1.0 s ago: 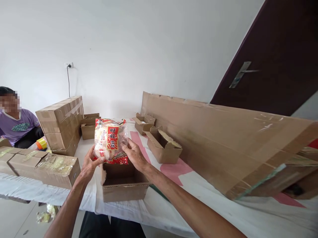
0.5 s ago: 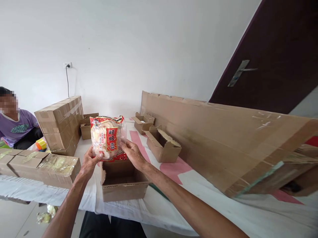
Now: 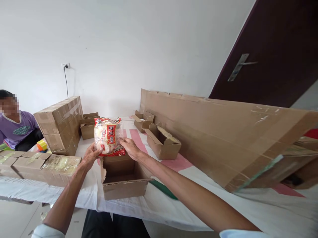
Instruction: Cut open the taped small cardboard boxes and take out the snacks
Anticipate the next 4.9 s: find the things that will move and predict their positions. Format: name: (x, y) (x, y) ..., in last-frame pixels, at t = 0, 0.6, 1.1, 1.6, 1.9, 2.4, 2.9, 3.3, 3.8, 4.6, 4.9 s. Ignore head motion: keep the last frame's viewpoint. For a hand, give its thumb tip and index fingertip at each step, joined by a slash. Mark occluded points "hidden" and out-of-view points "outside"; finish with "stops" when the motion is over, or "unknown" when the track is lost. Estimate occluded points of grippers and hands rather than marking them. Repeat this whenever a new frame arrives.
red and white rice cracker bag: (108, 137) (104, 131) (94, 135) (95, 133) (94, 134) (92, 143) (95, 136) (100, 129) (106, 121) stops
small open cardboard box: (125, 177) (125, 177) (152, 184) (151, 173) (130, 141) (117, 141) (114, 147) (97, 137) (97, 135) (99, 124) (96, 127)
green utility knife: (163, 189) (163, 189) (163, 189) (163, 189) (163, 189) hidden hidden hidden hidden (171, 181) (171, 181)
left hand: (104, 148)/(103, 146) (99, 139)/(97, 135) (91, 137)/(89, 133) (93, 133)/(92, 130) (92, 127)/(91, 123) (91, 149)/(93, 139) (93, 138)/(94, 135) (92, 124)/(91, 124) (95, 140)/(95, 137) (98, 132)/(95, 121) (94, 163)/(98, 145)
right hand: (116, 139)/(116, 143) (117, 145)/(116, 142) (166, 214)/(149, 186) (168, 175)/(160, 179) (141, 143)/(137, 148) (123, 141)/(120, 144) (122, 147)/(121, 151) (102, 139)/(100, 140) (124, 146)/(122, 147) (174, 192)/(175, 188) (175, 192)/(174, 190)

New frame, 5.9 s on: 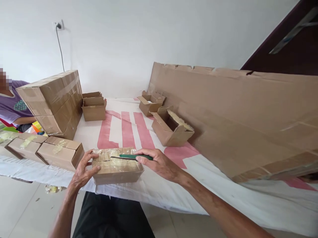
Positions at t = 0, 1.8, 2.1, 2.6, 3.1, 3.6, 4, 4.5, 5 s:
small cardboard box covered in shiny tape: (117, 166) (125, 169) (126, 169) (127, 167) (121, 162) (123, 165) (120, 166) (122, 168) (122, 169)
green utility knife: (133, 157) hidden (175, 160) (165, 173) (167, 180) stops
purple soft packet: hidden hidden hidden hidden (122, 163) (122, 163) (122, 163) (116, 166) (117, 167)
left hand: (99, 167)/(99, 158) (104, 170)/(105, 162) (105, 169)/(106, 164) (107, 152)/(106, 154) (102, 145)/(100, 146) (113, 184)/(106, 149) (111, 180)/(108, 150) (111, 183)/(107, 150) (109, 183)/(107, 149)

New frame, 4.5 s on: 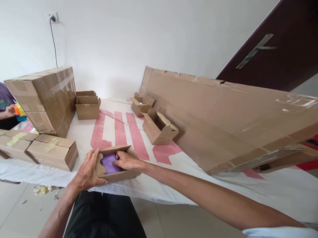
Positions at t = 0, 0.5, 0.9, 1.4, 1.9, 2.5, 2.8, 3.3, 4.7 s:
small cardboard box covered in shiny tape: (115, 165) (115, 166) (120, 161) (119, 162) (119, 164) (119, 164) (119, 164) (119, 164) (118, 156)
purple soft packet: (110, 163) (112, 163) (119, 157) (122, 154) (118, 141) (107, 120) (105, 122) (103, 124) (91, 115)
left hand: (104, 180)/(101, 148) (103, 180)/(101, 147) (101, 175)/(103, 143) (101, 175)/(104, 143) (106, 150)/(101, 128) (101, 127)/(96, 117) (99, 128)/(96, 120) (98, 130)/(96, 122) (90, 112)/(88, 111)
right hand: (113, 163)/(116, 161) (116, 160)/(120, 161) (130, 151)/(136, 154) (129, 144)/(136, 147) (128, 136)/(132, 140) (111, 120)/(108, 118) (108, 122)/(106, 121) (106, 123)/(104, 124) (131, 149)/(124, 140)

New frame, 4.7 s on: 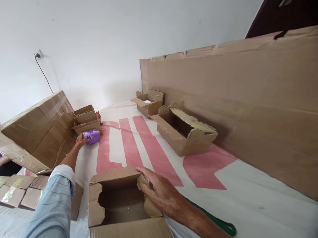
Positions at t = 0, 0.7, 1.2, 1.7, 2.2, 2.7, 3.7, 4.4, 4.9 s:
small cardboard box covered in shiny tape: (124, 205) (91, 150) (91, 133) stops
green utility knife: (211, 218) (211, 218) (196, 207) (194, 207) (192, 207) (185, 201) (105, 209) (102, 207) (132, 197)
small cardboard box with a tape strip: (76, 200) (76, 200) (76, 200) (76, 200) (52, 208) (103, 231) (101, 229) (104, 224) (106, 218)
left hand: (89, 134)/(88, 133) (88, 160)/(91, 158) (91, 138)/(91, 136) (84, 148)/(84, 133) (52, 211)/(71, 175) (116, 228)/(110, 189) (80, 225)/(81, 204) (80, 224)/(81, 203) (80, 222)/(79, 200)
right hand: (144, 184)/(133, 169) (145, 176)/(140, 162) (206, 219)/(203, 207) unknown

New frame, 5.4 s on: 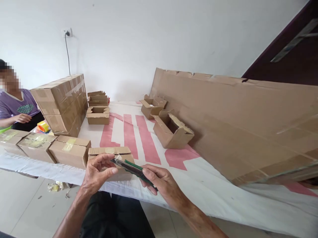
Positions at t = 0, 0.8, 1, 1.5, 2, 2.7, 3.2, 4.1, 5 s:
green utility knife: (134, 170) (145, 175) (143, 172) (144, 177) (138, 179) (110, 182) (100, 179) (91, 185) (90, 198)
left hand: (118, 169)/(114, 157) (126, 163)/(126, 167) (100, 168)/(98, 172) (45, 215)/(47, 218) (46, 227)/(47, 229) (76, 185)/(80, 182) (94, 190)/(98, 186) (84, 200)/(84, 204) (85, 211)/(91, 209)
right hand: (142, 168)/(144, 183) (146, 174)/(141, 180) (150, 173)/(146, 185) (147, 184)/(143, 177) (144, 185)/(142, 178) (115, 189)/(113, 182) (91, 189)/(94, 195) (82, 196)/(85, 198) (81, 214)/(83, 206)

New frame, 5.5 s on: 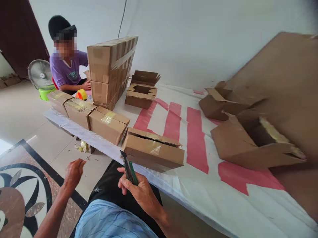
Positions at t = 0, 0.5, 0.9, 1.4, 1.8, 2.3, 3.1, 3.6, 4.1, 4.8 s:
green utility knife: (129, 169) (200, 164) (203, 167) (206, 170) (209, 172) stops
small cardboard box with a tape strip: (153, 149) (153, 149) (153, 149) (158, 144) (158, 143) (154, 145) (158, 150) (157, 149) (161, 149) (168, 150)
green and clear snack bag: hidden hidden hidden hidden (185, 137) (185, 137) (166, 142) (163, 138) (277, 103) (267, 96)
left hand: (83, 161)/(85, 165) (71, 143)/(72, 142) (76, 130)/(78, 132) (140, 132)/(138, 134) (147, 131)/(138, 141) (140, 155)/(144, 126) (147, 160)/(148, 131) (143, 157)/(138, 123) unknown
right hand: (121, 177)/(117, 172) (194, 166)/(191, 166) (204, 173)/(204, 173) (184, 142)/(182, 134) (173, 130)/(171, 135) (164, 119)/(175, 126) (152, 148)/(151, 143) (153, 140)/(155, 147) (208, 103)/(203, 111) (201, 117)/(184, 99)

